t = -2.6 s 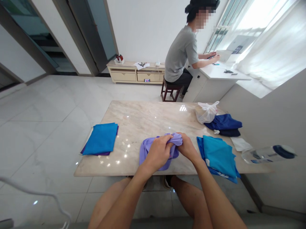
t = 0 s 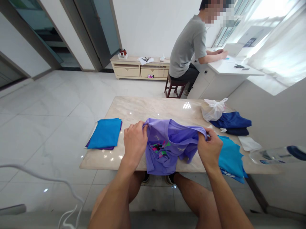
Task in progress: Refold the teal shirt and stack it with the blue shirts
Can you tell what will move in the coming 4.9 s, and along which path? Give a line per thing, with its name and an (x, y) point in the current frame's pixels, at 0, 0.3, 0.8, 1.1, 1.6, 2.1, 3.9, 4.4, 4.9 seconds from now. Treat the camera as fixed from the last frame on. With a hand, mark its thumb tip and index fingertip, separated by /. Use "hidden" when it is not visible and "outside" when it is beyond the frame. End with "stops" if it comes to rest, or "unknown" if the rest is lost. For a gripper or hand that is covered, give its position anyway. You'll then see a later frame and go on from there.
purple T-shirt: (167, 145) (166, 145) (170, 150) (173, 155) (171, 151) (168, 148) (171, 177) (174, 221) (156, 139)
left hand: (146, 126)/(146, 126) (141, 129)/(145, 128) (159, 130)/(154, 125) (174, 147)/(173, 137) (155, 141)/(160, 139) (149, 125)/(151, 125) (100, 157)/(110, 151) (13, 210)/(42, 175) (107, 108)/(108, 105)
right hand: (199, 129)/(197, 130) (198, 128)/(197, 128) (190, 132)/(188, 132) (183, 141)/(179, 138) (198, 136)/(193, 131) (196, 132)/(193, 128) (217, 184)/(227, 180) outside/(294, 193) (207, 110)/(206, 108)

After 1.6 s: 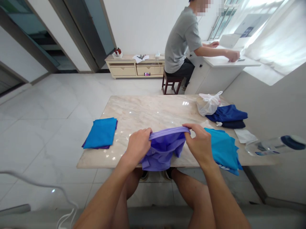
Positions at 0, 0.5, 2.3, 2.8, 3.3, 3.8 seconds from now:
purple T-shirt: (162, 148) (158, 144) (155, 172) (144, 213) (147, 137) (154, 143)
left hand: (146, 138)/(152, 136) (138, 123)/(141, 123) (85, 156)/(97, 150) outside/(20, 176) (96, 108)/(97, 105) (143, 139)/(141, 131)
right hand: (188, 130)/(183, 126) (186, 127)/(183, 123) (199, 176)/(210, 172) outside/(267, 182) (197, 104)/(197, 103) (163, 138)/(167, 130)

